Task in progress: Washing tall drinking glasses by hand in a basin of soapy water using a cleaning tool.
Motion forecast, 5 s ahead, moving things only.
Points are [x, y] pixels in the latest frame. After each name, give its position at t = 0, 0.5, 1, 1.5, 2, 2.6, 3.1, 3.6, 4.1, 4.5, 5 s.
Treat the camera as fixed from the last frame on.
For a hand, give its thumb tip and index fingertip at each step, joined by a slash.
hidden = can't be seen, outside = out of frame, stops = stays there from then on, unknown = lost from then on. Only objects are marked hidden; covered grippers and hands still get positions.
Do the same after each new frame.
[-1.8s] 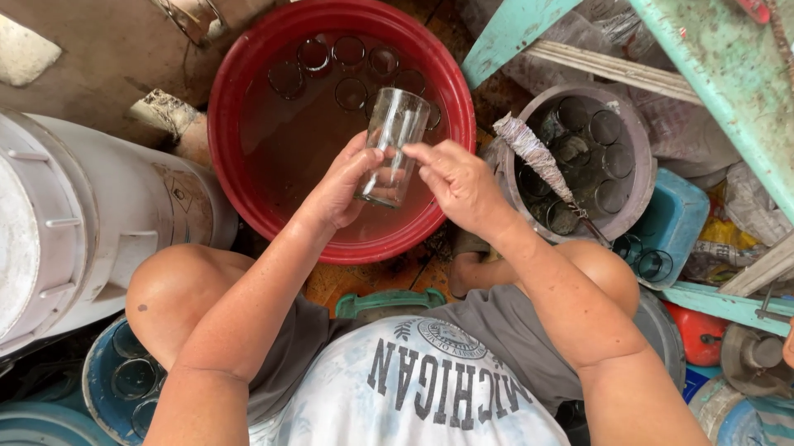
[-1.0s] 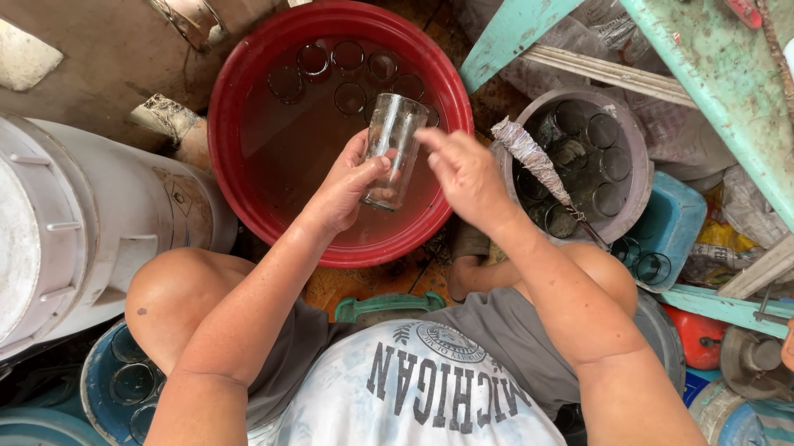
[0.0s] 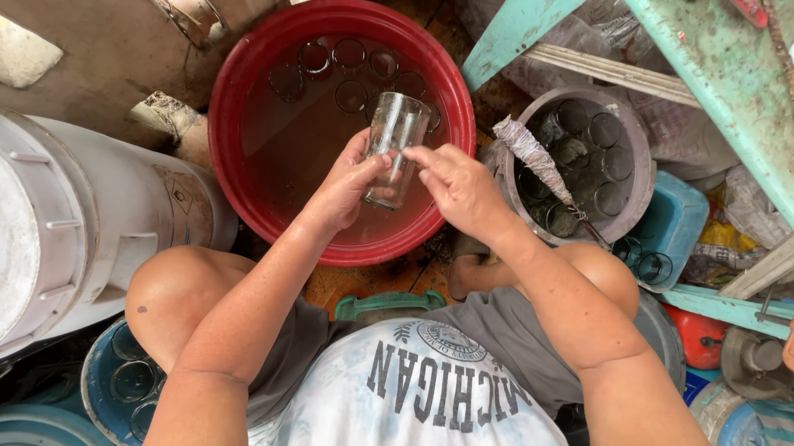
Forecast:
small metal scraper blade: [399, 150] [426, 113] [426, 114] [426, 114] [425, 114] [427, 113] [392, 158] [429, 111] [391, 160] [402, 145] [415, 127]
left hand: [393, 158]/[386, 129] [394, 159]/[382, 125] [400, 163]/[383, 121] [397, 162]/[384, 126] [405, 172]/[390, 126] [402, 170]/[388, 129] [400, 171]/[383, 122] [406, 180]/[390, 124] [404, 177]/[388, 124] [407, 174]/[391, 122] [399, 170]/[390, 126]
right hand: [427, 172]/[404, 153] [446, 143]/[432, 120] [429, 162]/[410, 142] [432, 160]/[414, 139] [445, 142]/[432, 120] [447, 143]/[433, 118] [420, 177]/[398, 162] [446, 142]/[433, 120] [419, 180]/[397, 168] [439, 151]/[422, 130] [427, 162]/[409, 143]

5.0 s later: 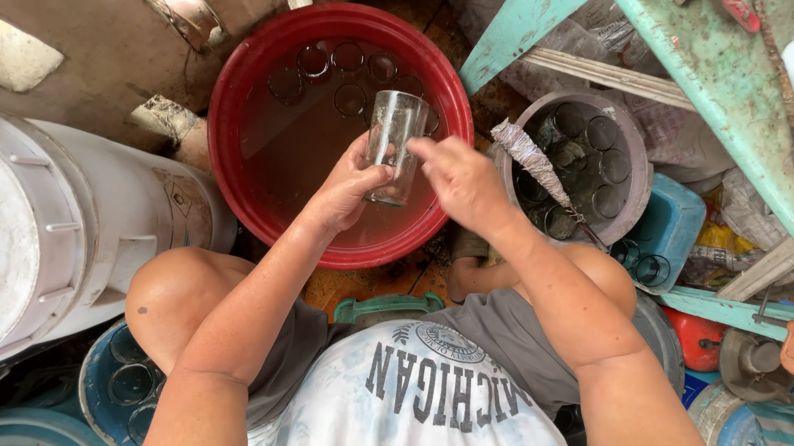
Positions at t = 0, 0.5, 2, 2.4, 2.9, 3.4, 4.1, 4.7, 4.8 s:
small metal scraper blade: [415, 130] [429, 111] hidden [428, 121] hidden hidden [399, 153] hidden hidden
right hand: [426, 165]/[409, 146] [450, 142]/[437, 118] [425, 174]/[406, 161] [447, 150]/[433, 128] [433, 166]/[412, 148] [436, 160]/[420, 138] [425, 175]/[404, 156] [429, 169]/[410, 150] [423, 173]/[406, 158]

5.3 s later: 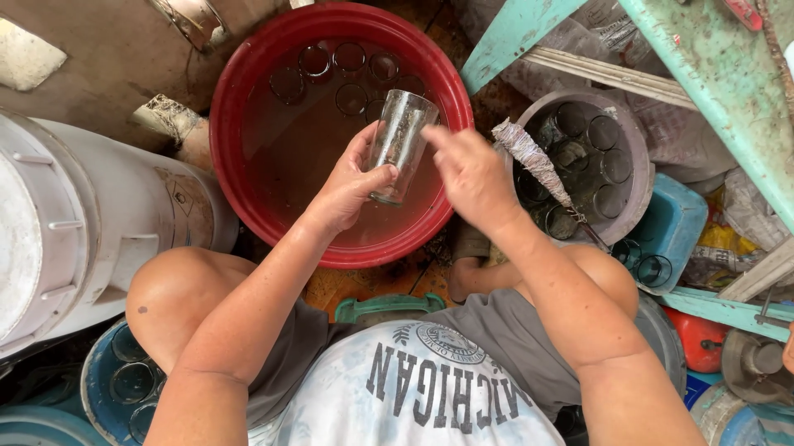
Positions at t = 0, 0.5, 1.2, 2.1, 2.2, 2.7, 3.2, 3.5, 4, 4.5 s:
small metal scraper blade: hidden hidden [437, 107] hidden hidden hidden [389, 169] [388, 167] [425, 119] hidden
left hand: [395, 172]/[381, 121] [398, 170]/[386, 123] [397, 177]/[384, 118] [398, 182]/[376, 121] [400, 182]/[378, 122] [399, 181]/[377, 122] [405, 186]/[377, 119] [401, 183]/[373, 120] [405, 185]/[377, 121] [388, 167]/[385, 130]
right hand: [440, 157]/[422, 134] [442, 151]/[427, 131] [460, 140]/[445, 113] [441, 151]/[426, 131] [444, 148]/[430, 126] [439, 153]/[422, 132] [419, 182]/[393, 171] [419, 182]/[394, 170] [445, 146]/[430, 126] [444, 148]/[431, 125]

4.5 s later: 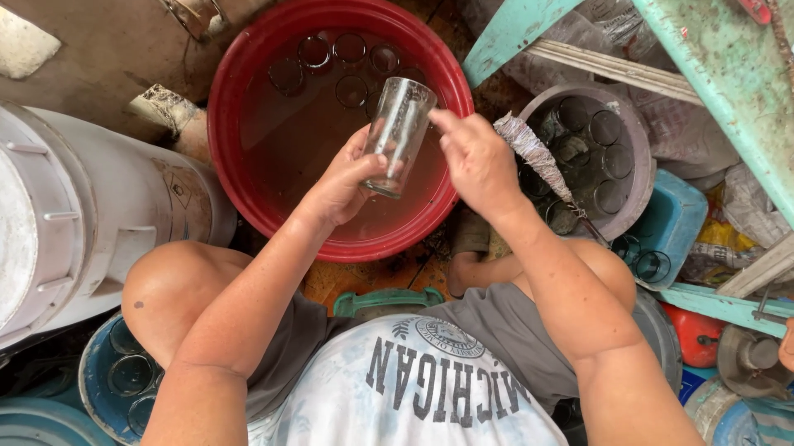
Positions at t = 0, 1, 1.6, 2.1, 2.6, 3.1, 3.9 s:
small metal scraper blade: hidden hidden [428, 107] [430, 107] [432, 102] [423, 113] [408, 129]
left hand: [389, 160]/[386, 122] [367, 153]/[386, 114] [376, 154]/[384, 112] [374, 153]/[387, 115] [377, 151]/[383, 112] [379, 151]/[381, 113] [385, 154]/[381, 113]
right hand: [445, 141]/[432, 117] [440, 139]/[425, 114] [447, 140]/[435, 113] [449, 140]/[437, 114] [453, 134]/[439, 108] [436, 148]/[419, 124] [430, 156]/[414, 134]

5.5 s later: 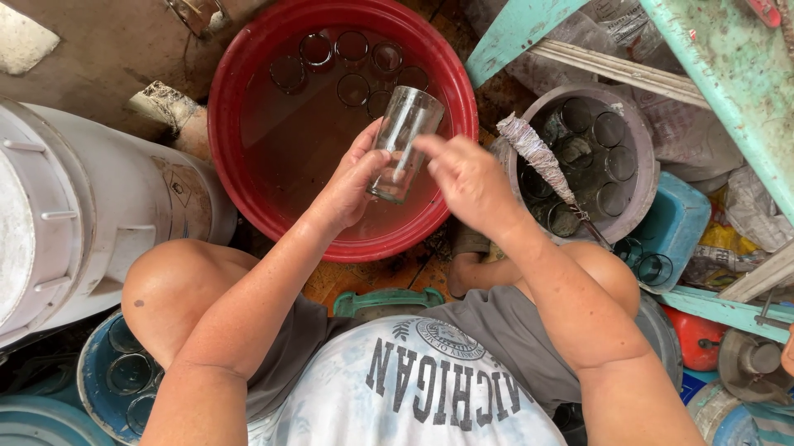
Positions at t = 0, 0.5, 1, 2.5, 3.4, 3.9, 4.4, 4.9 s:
small metal scraper blade: hidden hidden [400, 163] [425, 112] [429, 109] [431, 107] [430, 113] [424, 120]
left hand: [391, 155]/[388, 120] [373, 136]/[381, 113] [374, 137]/[383, 115] [377, 141]/[393, 129] [387, 152]/[385, 120] [385, 149]/[390, 125] [389, 154]/[387, 122] [397, 161]/[384, 121]
right hand: [434, 166]/[411, 147] [442, 154]/[426, 131] [431, 180]/[409, 165] [446, 142]/[436, 120] [438, 154]/[421, 134] [453, 141]/[439, 116] [452, 144]/[438, 120] [446, 149]/[431, 126]

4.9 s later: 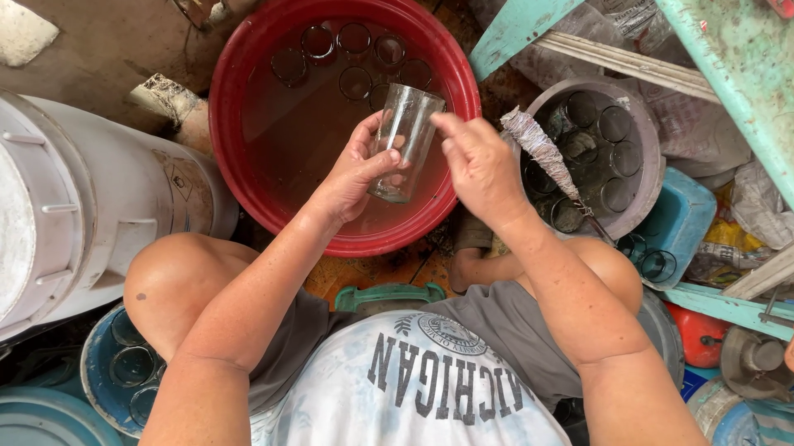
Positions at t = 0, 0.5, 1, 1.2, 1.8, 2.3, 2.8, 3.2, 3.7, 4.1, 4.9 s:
tall clear drinking glass: [406, 144] [405, 142] [403, 147] [404, 144] [403, 147] [388, 165] [351, 189] [357, 194] [360, 186] [362, 177] [334, 125]
small metal scraper blade: [428, 114] [410, 135] [433, 103] [426, 115] [439, 111] [449, 107] [425, 144] [422, 142] [418, 154] [426, 162] [418, 136]
left hand: [400, 155]/[387, 115] [407, 157]/[387, 111] [411, 164]/[388, 112] [413, 162]/[388, 110] [413, 166]/[386, 114] [393, 177]/[376, 138] [354, 216]/[348, 170] [357, 215]/[343, 179] [363, 213]/[340, 197] [373, 172]/[353, 178] [322, 107]/[335, 116]
right hand: [449, 143]/[435, 120] [437, 158]/[417, 140] [458, 138]/[442, 114] [449, 144]/[431, 123] [441, 154]/[422, 137] [474, 138]/[460, 115] [452, 168]/[440, 151] [448, 164]/[436, 148] [443, 171]/[432, 160] [433, 170]/[431, 168] [425, 144]/[418, 131]

